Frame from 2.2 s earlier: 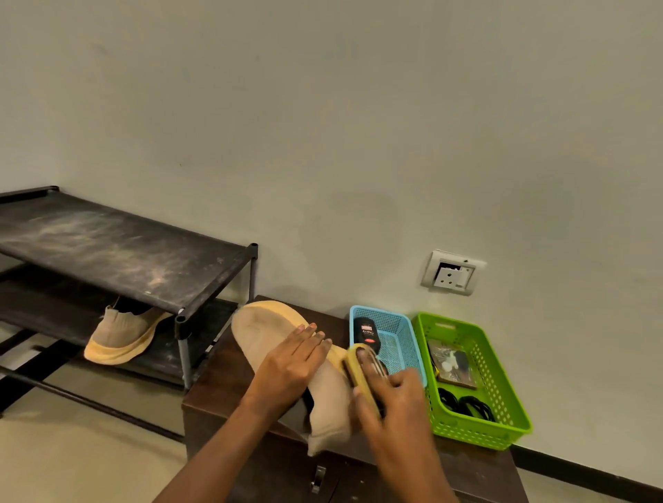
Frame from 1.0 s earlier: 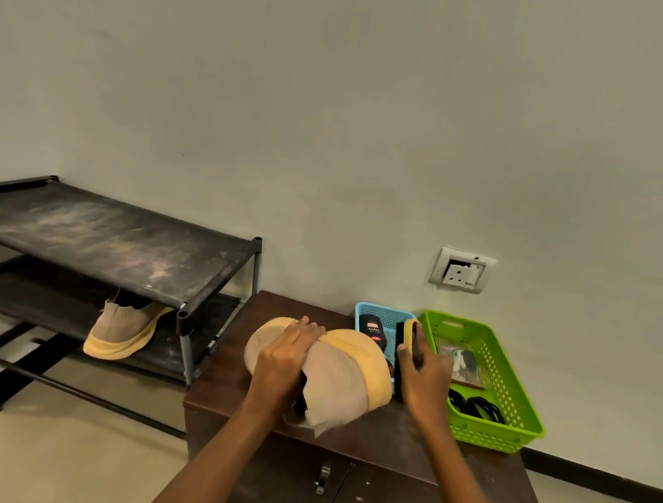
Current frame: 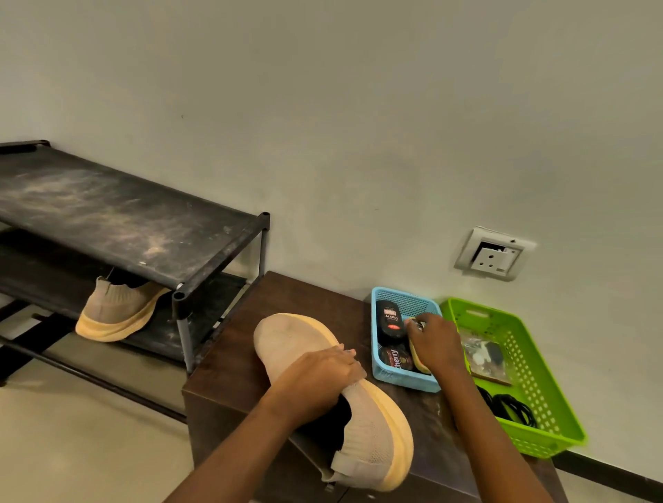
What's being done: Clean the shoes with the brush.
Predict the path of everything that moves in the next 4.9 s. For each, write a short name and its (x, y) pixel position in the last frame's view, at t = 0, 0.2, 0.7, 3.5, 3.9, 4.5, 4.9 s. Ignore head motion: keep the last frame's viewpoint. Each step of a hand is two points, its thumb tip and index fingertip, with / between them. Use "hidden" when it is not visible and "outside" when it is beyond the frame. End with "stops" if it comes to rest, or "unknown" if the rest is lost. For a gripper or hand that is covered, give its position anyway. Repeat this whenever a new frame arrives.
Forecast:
beige slip-on shoe with yellow sole: (334, 394) (332, 394) (314, 390) hidden hidden (170, 324) (190, 312)
left hand: (348, 374)/(374, 355) (353, 382)/(374, 365) (352, 395)/(360, 379) unknown
right hand: (410, 318)/(416, 323) (363, 365)/(378, 380) (366, 416)/(361, 404) unknown

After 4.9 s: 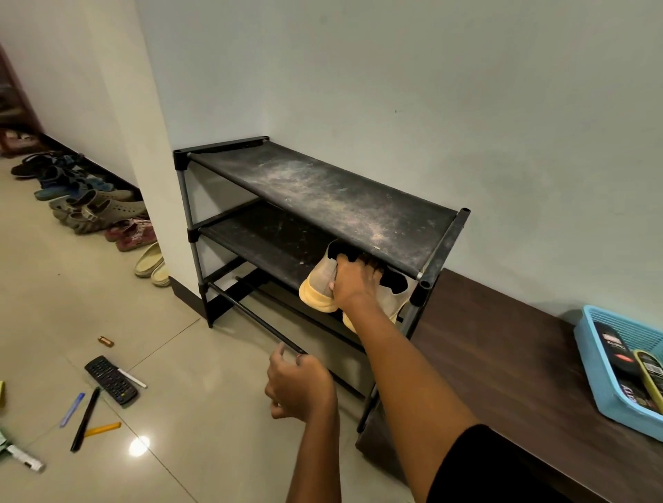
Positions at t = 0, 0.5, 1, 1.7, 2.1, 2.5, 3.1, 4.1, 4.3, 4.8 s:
beige slip-on shoe with yellow sole: (325, 280) (277, 299) (336, 281) outside (548, 420) (528, 404) (541, 412) (506, 453) (503, 446) (541, 433)
left hand: (297, 362)/(280, 345) (201, 374)/(174, 347) (174, 312)/(163, 282) (620, 418)/(609, 431) (602, 428)/(547, 421) (588, 429)/(517, 415) (568, 448)/(535, 433) (534, 416)/(533, 357) (533, 402)/(528, 356) (592, 454)/(633, 379)
right hand: (334, 281)/(340, 263) (286, 286)/(279, 279) (417, 250)/(399, 226) outside (642, 499)/(612, 475) (634, 446)/(625, 426) (605, 462)/(633, 489) (614, 499)/outside (608, 498)/outside (632, 466)/(657, 494)

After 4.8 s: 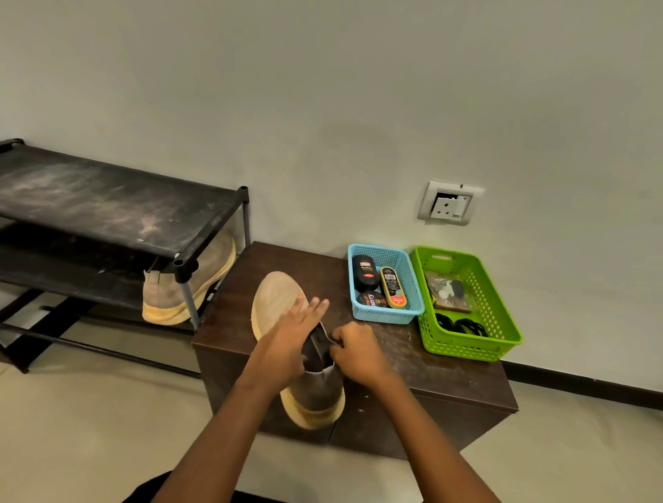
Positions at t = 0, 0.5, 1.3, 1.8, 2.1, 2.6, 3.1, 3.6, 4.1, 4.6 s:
beige slip-on shoe with yellow sole: (297, 347) (293, 342) (297, 339) (299, 349) (297, 348) (262, 307) (283, 327) (286, 334) (287, 324) (302, 329)
yellow and black shoe brush: (393, 287) (393, 287) (393, 287) (393, 287) (393, 287) (391, 280) (309, 321) (304, 335) (291, 317) (299, 304)
left hand: (310, 349)/(324, 290) (335, 338)/(348, 310) (281, 351)/(276, 346) (275, 343)/(264, 338) (272, 337)/(264, 336) (239, 319)/(248, 279) (247, 329)/(249, 311) (254, 353)/(241, 306) (249, 318)/(251, 281) (269, 312)/(260, 272)
right hand: (336, 347)/(338, 358) (349, 418)/(347, 366) (315, 421)/(321, 386) (383, 342)/(379, 344) (401, 277)/(403, 272) (386, 283)/(401, 282) (300, 342)/(308, 302) (293, 345)/(312, 300) (274, 331)/(300, 282) (289, 305)/(311, 270)

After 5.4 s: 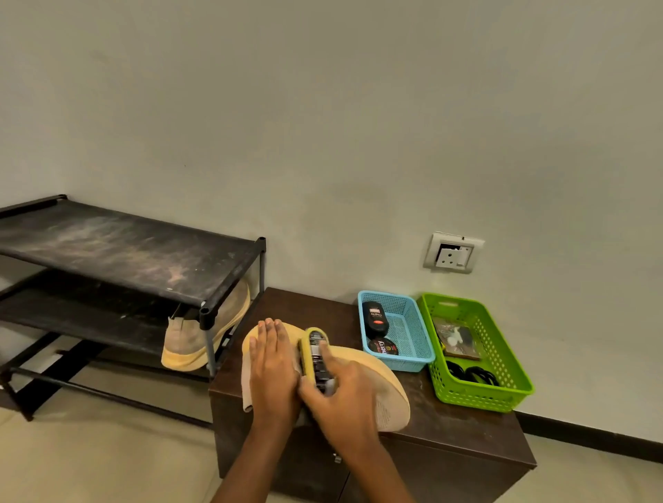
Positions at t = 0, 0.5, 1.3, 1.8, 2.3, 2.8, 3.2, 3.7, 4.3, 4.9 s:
beige slip-on shoe with yellow sole: (321, 375) (313, 365) (308, 360) (308, 360) (300, 367) (307, 398) (309, 398) (307, 373) (309, 358) (312, 363)
yellow and black shoe brush: (317, 363) (338, 353) (350, 349) (348, 354) (363, 365) (344, 369) (340, 370) (343, 355) (363, 334) (360, 344)
left hand: (281, 382)/(276, 335) (262, 367)/(256, 322) (265, 364)/(275, 308) (267, 362)/(279, 308) (251, 362)/(265, 320) (264, 391)/(269, 372) (286, 381)/(297, 366) (308, 372)/(304, 329) (303, 343)/(308, 322) (307, 348)/(311, 330)
right hand: (300, 372)/(321, 332) (323, 361)/(341, 327) (334, 351)/(355, 324) (329, 358)/(355, 325) (351, 365)/(372, 340) (334, 371)/(350, 342) (331, 377)/(344, 345) (329, 362)/(348, 327) (350, 335)/(367, 305) (350, 344)/(366, 316)

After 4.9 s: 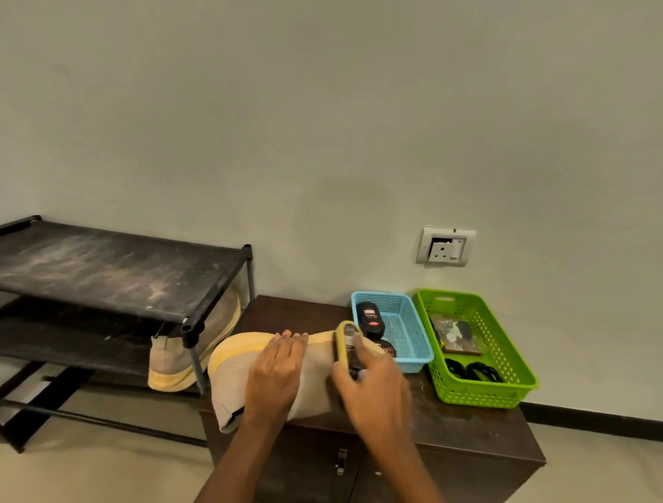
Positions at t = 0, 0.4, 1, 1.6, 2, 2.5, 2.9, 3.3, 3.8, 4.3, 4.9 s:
beige slip-on shoe with yellow sole: (302, 375) (320, 375) (315, 366) (310, 365) (308, 367) (310, 369) (305, 370) (299, 375) (291, 375) (298, 362) (318, 360)
yellow and black shoe brush: (350, 353) (316, 366) (309, 382) (344, 363) (354, 354) (333, 354) (330, 347) (346, 344) (381, 344) (392, 335) (306, 370)
left hand: (296, 360)/(299, 340) (312, 362)/(307, 352) (290, 358)/(292, 333) (279, 361)/(288, 331) (281, 365)/(291, 329) (283, 380)/(296, 340) (286, 360)/(298, 337) (290, 355)/(303, 338) (275, 350)/(287, 337) (262, 355)/(275, 325) (279, 351)/(289, 338)
right hand: (339, 354)/(355, 323) (305, 381)/(321, 333) (307, 402)/(313, 346) (329, 381)/(337, 331) (339, 369)/(351, 324) (322, 365)/(333, 320) (318, 351)/(329, 314) (338, 334)/(348, 316) (371, 336)/(382, 325) (377, 339)/(397, 306) (301, 390)/(308, 340)

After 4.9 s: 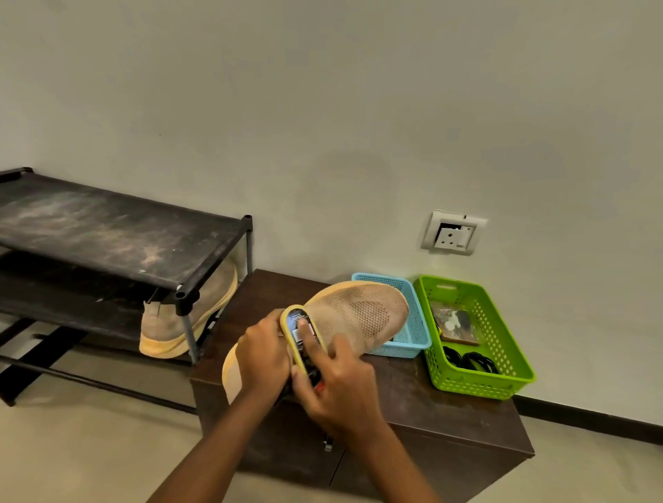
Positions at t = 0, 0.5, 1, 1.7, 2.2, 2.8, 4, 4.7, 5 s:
beige slip-on shoe with yellow sole: (316, 337) (310, 331) (308, 337) (285, 381) (290, 391) (307, 358) (308, 357) (307, 357) (306, 363)
yellow and black shoe brush: (304, 345) (331, 328) (410, 302) (328, 354) (328, 356) (328, 349) (369, 325) (365, 309) (357, 318)
left hand: (276, 325)/(287, 312) (266, 329)/(285, 308) (265, 335)/(288, 310) (260, 359)/(267, 339) (302, 355)/(313, 321) (302, 333)/(310, 297) (301, 352)/(327, 318) (325, 348)/(344, 340) (332, 351)/(349, 348)
right hand: (297, 365)/(307, 316) (322, 345)/(331, 300) (396, 308)/(420, 278) (321, 351)/(334, 322) (320, 353)/(327, 330) (320, 367)/(325, 315) (356, 339)/(369, 294) (359, 321)/(363, 279) (352, 327)/(351, 291)

